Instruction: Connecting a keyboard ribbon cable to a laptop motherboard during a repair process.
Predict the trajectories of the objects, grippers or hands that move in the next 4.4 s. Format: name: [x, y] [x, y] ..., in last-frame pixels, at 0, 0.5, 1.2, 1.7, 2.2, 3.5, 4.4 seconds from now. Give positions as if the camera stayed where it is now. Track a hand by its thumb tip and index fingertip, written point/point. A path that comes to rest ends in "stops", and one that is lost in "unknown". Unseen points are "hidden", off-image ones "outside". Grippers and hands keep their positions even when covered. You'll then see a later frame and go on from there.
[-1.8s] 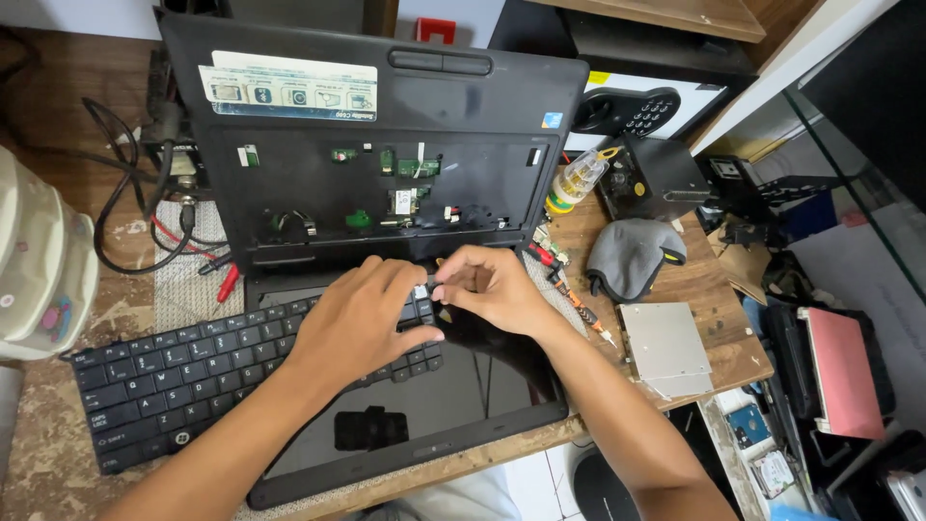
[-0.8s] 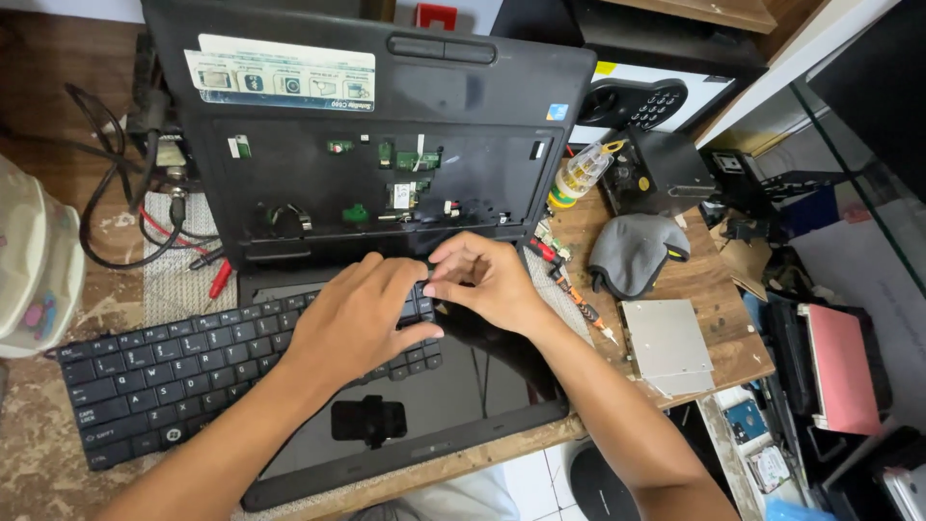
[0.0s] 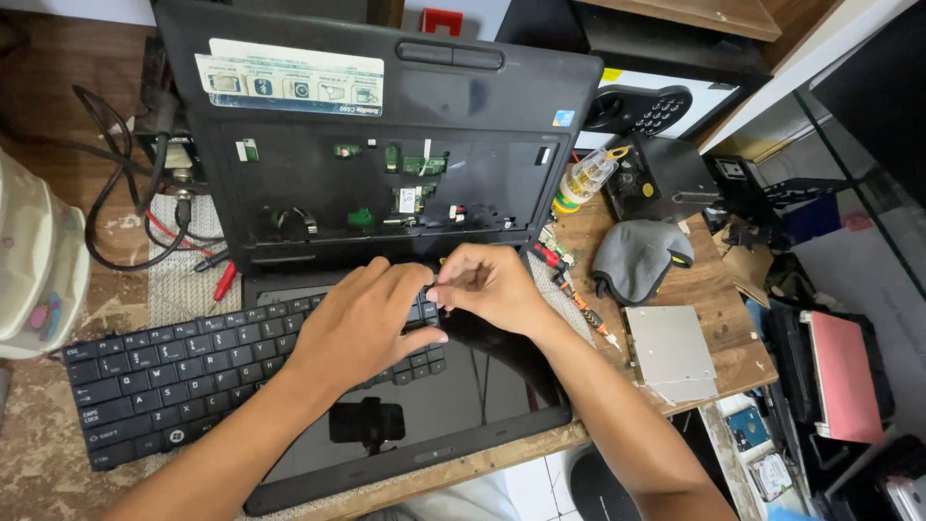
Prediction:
right hand: [430, 299]/[434, 281] [433, 301]/[421, 266] [437, 301]/[429, 273] [437, 300]/[435, 275] [439, 302]/[451, 273] [437, 302]/[444, 273] [443, 296]/[438, 266]

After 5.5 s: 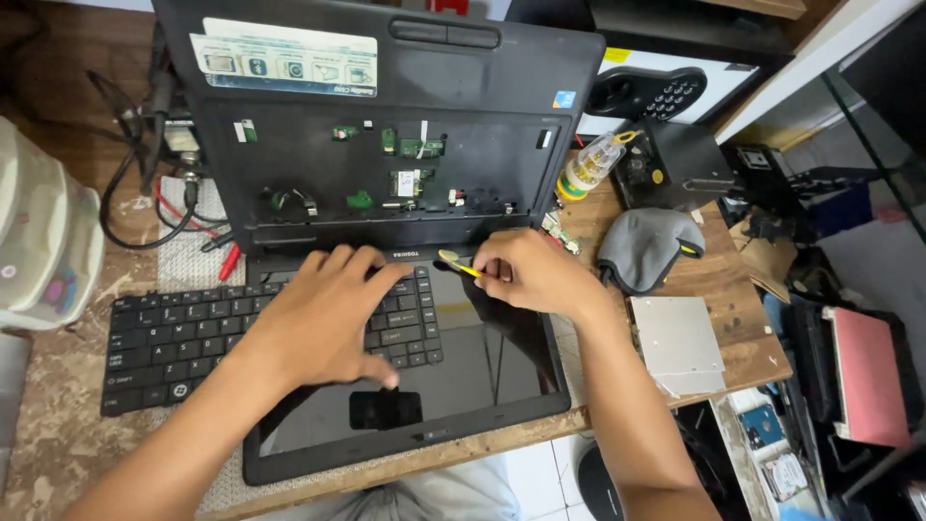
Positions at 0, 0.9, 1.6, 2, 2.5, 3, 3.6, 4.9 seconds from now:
black laptop keyboard: [272, 336] [407, 318] [395, 318] [405, 319] stops
yellow-handled blade tool: [472, 271] [503, 238] [382, 286] [332, 302] [338, 298] [350, 294] [329, 298] [284, 312]
left hand: [392, 390]/[404, 276] [483, 359]/[472, 296] [275, 325]/[262, 319] [270, 300]/[258, 310] [270, 303]/[264, 317] [268, 310]/[267, 323] [247, 292]/[260, 295] [233, 309]/[264, 303]
right hand: [485, 283]/[480, 276] [487, 258]/[490, 252] [372, 304]/[357, 281] [341, 303]/[334, 296] [341, 308]/[331, 302] [338, 305]/[333, 303] [334, 303]/[332, 308] [306, 316]/[304, 329]

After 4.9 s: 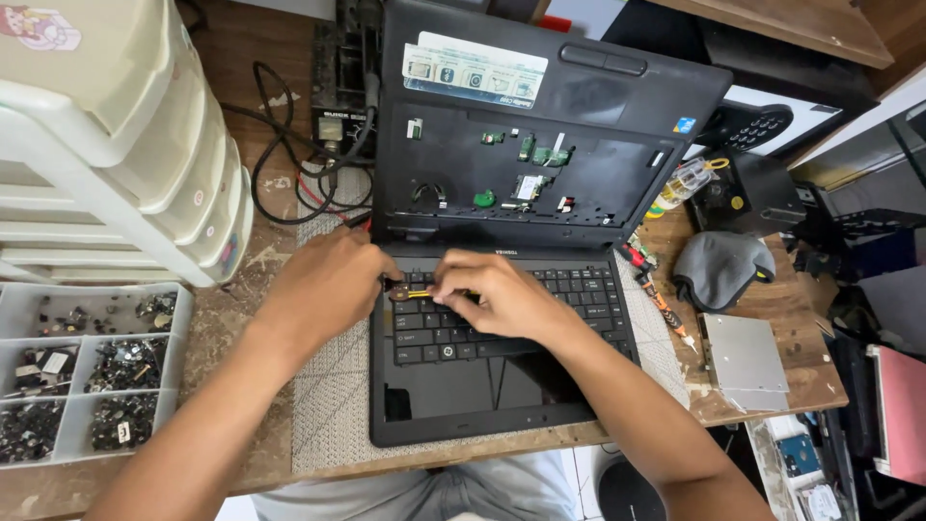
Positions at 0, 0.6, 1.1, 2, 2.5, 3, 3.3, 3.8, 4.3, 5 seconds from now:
yellow-handled blade tool: [428, 292] [432, 290] [433, 291] [481, 258] [483, 255] [474, 256] [473, 255] [475, 250] [471, 248] [466, 249]
small black keycap: hidden hidden hidden [433, 256] [446, 249] [437, 245] [438, 243] [442, 244] [444, 243] [441, 235]
left hand: [368, 287]/[390, 285] [366, 288]/[390, 290] [369, 289]/[392, 287] [423, 249]/[444, 230] [444, 243]/[446, 223] [434, 241]/[425, 221] [439, 244]/[429, 231] [437, 241]/[429, 233] [446, 248]/[425, 247] [449, 243]/[432, 221]
right hand: [445, 299]/[447, 310] [450, 293]/[452, 304] [447, 296]/[449, 304] [482, 257]/[474, 258] [481, 253]/[480, 258] [474, 253]/[475, 260] [472, 254]/[471, 258] stops

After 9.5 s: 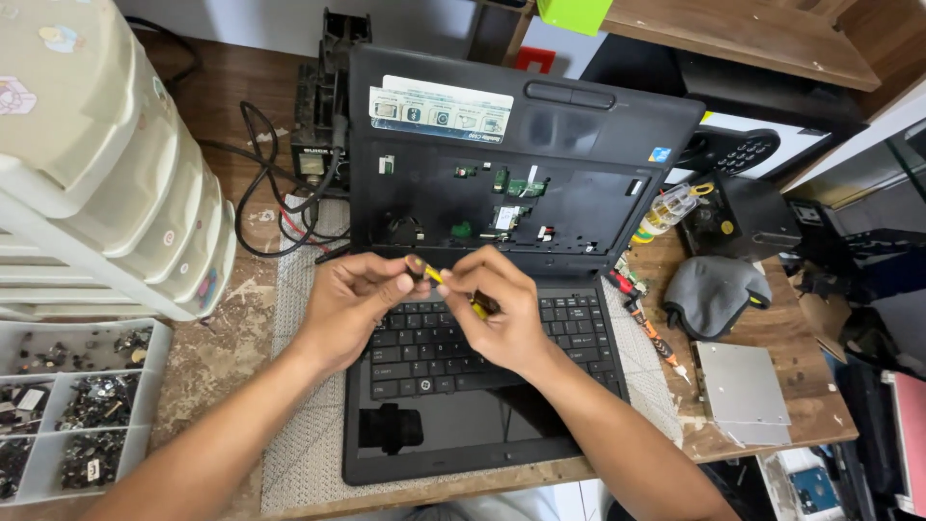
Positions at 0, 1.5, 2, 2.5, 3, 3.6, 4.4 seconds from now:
yellow-handled blade tool: [447, 287] [448, 282] [445, 282] [413, 316] [398, 311] [396, 324] [395, 316]
left hand: [412, 279]/[411, 263] [417, 281]/[408, 262] [414, 281]/[406, 252] [382, 271]/[394, 248] [342, 313]/[378, 317] [341, 322]/[371, 323] [340, 318]/[371, 319]
right hand: [444, 280]/[441, 289] [445, 276]/[444, 287] [443, 278]/[440, 286] [428, 317]/[428, 327] [416, 310]/[416, 324] [413, 325]/[418, 337] [411, 316]/[417, 329]

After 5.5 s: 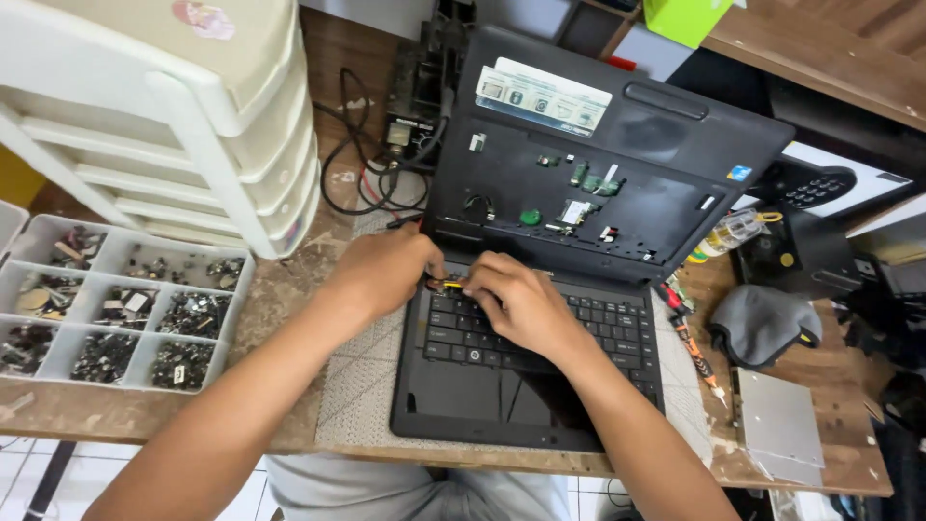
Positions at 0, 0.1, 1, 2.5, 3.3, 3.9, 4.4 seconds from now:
yellow-handled blade tool: [459, 285] [458, 285] [462, 287] [467, 292] [465, 309] [458, 301] [482, 278]
left hand: [407, 284]/[431, 282] [404, 286]/[433, 280] [396, 285]/[430, 280] [399, 285]/[428, 284] [401, 283]/[429, 293] [403, 281]/[430, 293] [414, 266]/[444, 272]
right hand: [475, 289]/[476, 302] [477, 290]/[476, 303] [477, 290]/[480, 302] [482, 293]/[489, 306] [482, 313]/[485, 321] [474, 303]/[477, 313] [497, 282]/[499, 292]

